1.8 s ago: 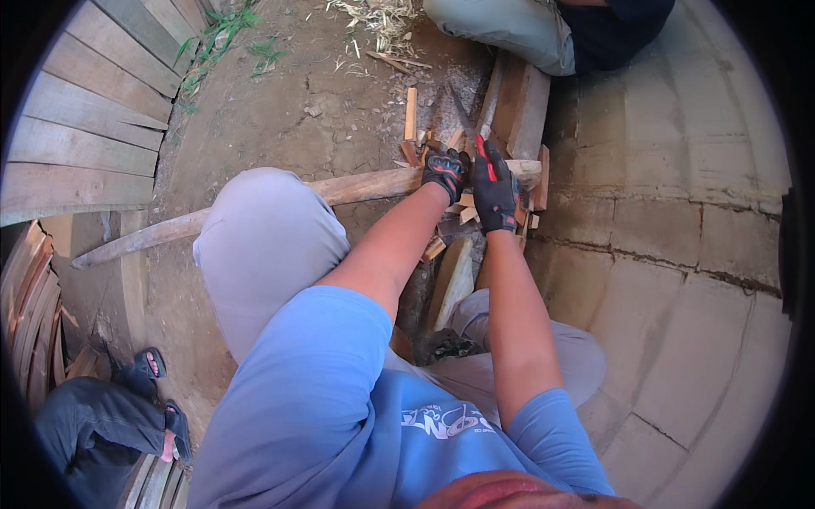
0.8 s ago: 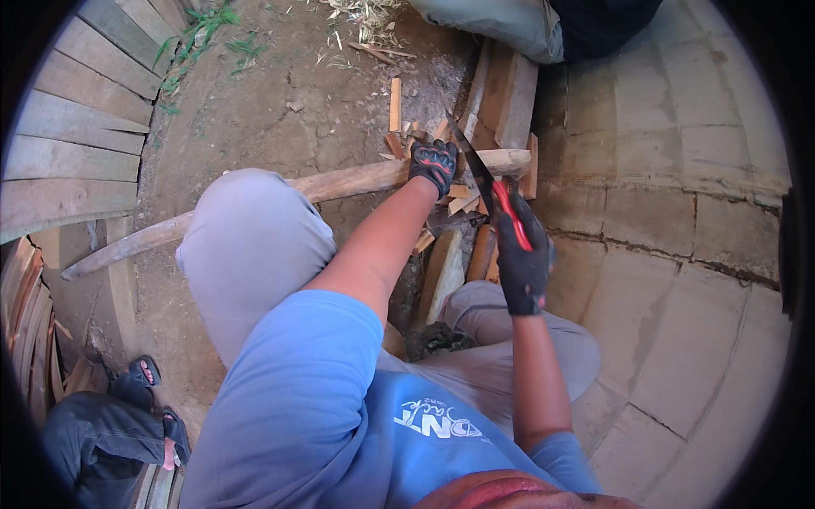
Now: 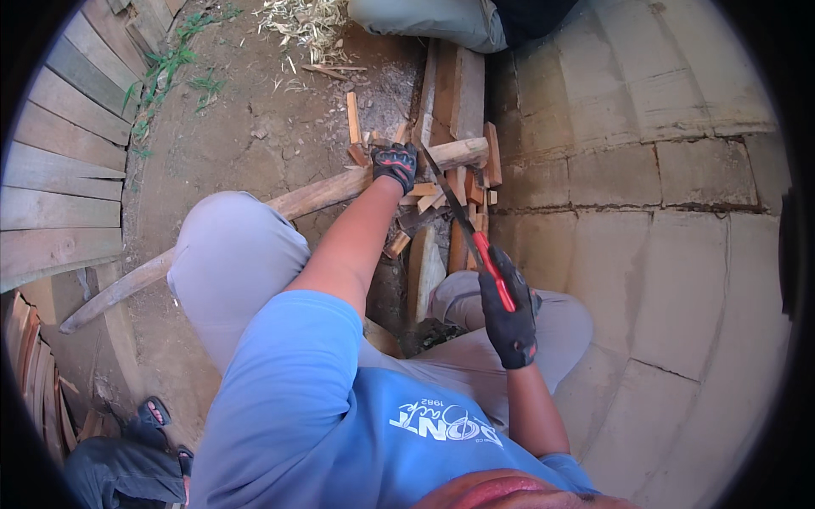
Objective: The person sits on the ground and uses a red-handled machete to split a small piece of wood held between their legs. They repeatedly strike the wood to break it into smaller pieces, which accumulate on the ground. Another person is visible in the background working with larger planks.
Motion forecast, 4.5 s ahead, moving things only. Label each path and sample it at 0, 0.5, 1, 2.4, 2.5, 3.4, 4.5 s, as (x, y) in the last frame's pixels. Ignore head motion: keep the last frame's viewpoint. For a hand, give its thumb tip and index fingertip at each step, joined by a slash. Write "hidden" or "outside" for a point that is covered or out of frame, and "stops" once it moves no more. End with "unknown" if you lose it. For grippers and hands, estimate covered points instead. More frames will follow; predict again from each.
red-handled hand saw: (474, 232) (430, 147) (454, 194) (434, 143) (451, 163) (471, 199) (418, 126)
right hand: (485, 277)/(495, 251) (440, 170)/(446, 153) (465, 228)/(471, 209) (446, 170)/(452, 152) (465, 191)/(469, 176) (489, 234)/(493, 211) (431, 137)/(435, 127)

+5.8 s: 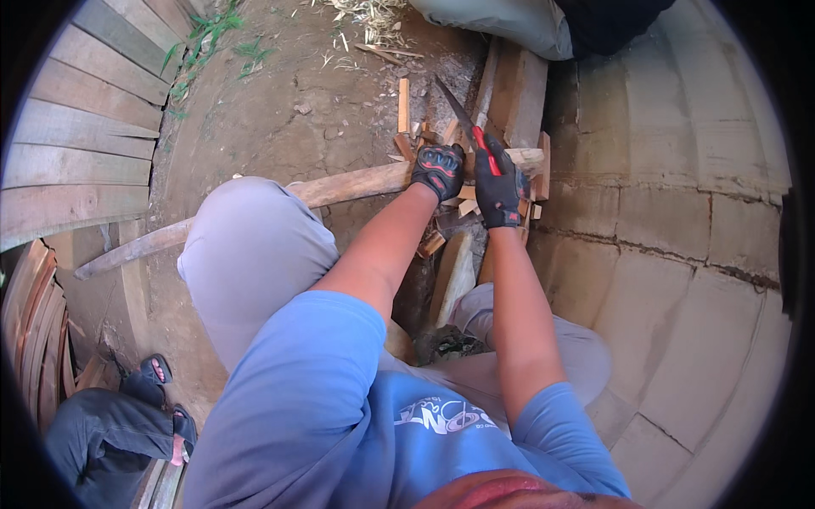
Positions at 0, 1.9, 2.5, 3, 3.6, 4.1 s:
red-handled hand saw: (474, 130) (535, 284) (474, 138) (495, 160) (513, 206) (472, 135)
right hand: (480, 152)/(486, 139) (547, 335)/(551, 314) (479, 164)/(486, 147) (504, 193)/(518, 172) (532, 245)/(541, 223) (481, 155)/(487, 143)

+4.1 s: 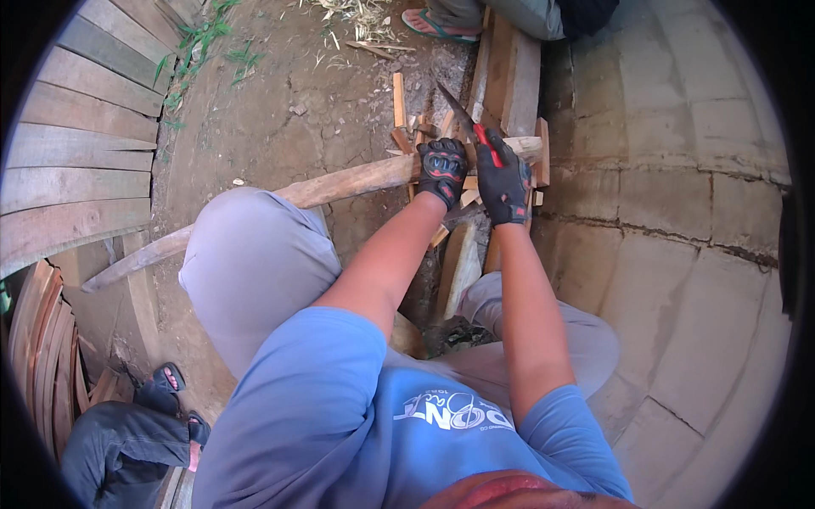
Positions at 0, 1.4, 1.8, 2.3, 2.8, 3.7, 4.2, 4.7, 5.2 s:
red-handled hand saw: (475, 127) (520, 199) (498, 150) (492, 137) (493, 178) (532, 260) (482, 140) (469, 146) (603, 171)
long wooden pole: (316, 191) (331, 179) (334, 179) (328, 190) (323, 189) (330, 187) (320, 187) (303, 182) (332, 199)
left hand: (458, 158)/(453, 149) (462, 153)/(458, 153) (459, 153)/(456, 150) (458, 160)/(454, 149) (459, 169)/(452, 149) (460, 169)/(454, 147) (462, 181)/(455, 166) (445, 174)/(439, 148) (429, 171)/(414, 146)
right hand: (485, 147)/(490, 134) (533, 247)/(542, 224) (511, 178)/(516, 161) (505, 145)/(510, 138) (495, 214)/(503, 192) (540, 313)/(550, 284) (491, 168)/(500, 155) (468, 170)/(476, 154) (631, 203)/(624, 182)

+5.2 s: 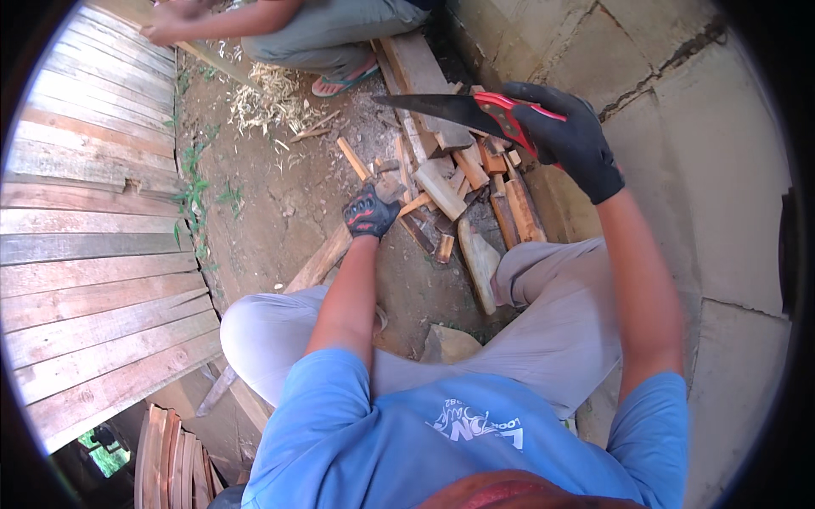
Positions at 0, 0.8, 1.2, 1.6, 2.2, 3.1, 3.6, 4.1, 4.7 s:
red-handled hand saw: (474, 111) (516, 78) (522, 74) (509, 80) (506, 84) (506, 78) hidden hidden hidden
long wooden pole: (306, 277) (401, 191) (413, 218) (414, 210) (418, 207) (443, 157) (449, 155) stops
left hand: (395, 203)/(375, 191) (429, 147)/(397, 127) (450, 167)/(438, 139) (446, 204)/(450, 187) (438, 145)/(428, 125) (444, 139)/(419, 116) stops
right hand: (520, 114)/(509, 98) (510, 86)/(503, 60) (527, 78)/(519, 64) (511, 84)/(509, 69) (510, 87)/(506, 73) (513, 87)/(504, 77) (504, 86)/(501, 80) (505, 83)/(504, 78) (505, 77)/(505, 73)

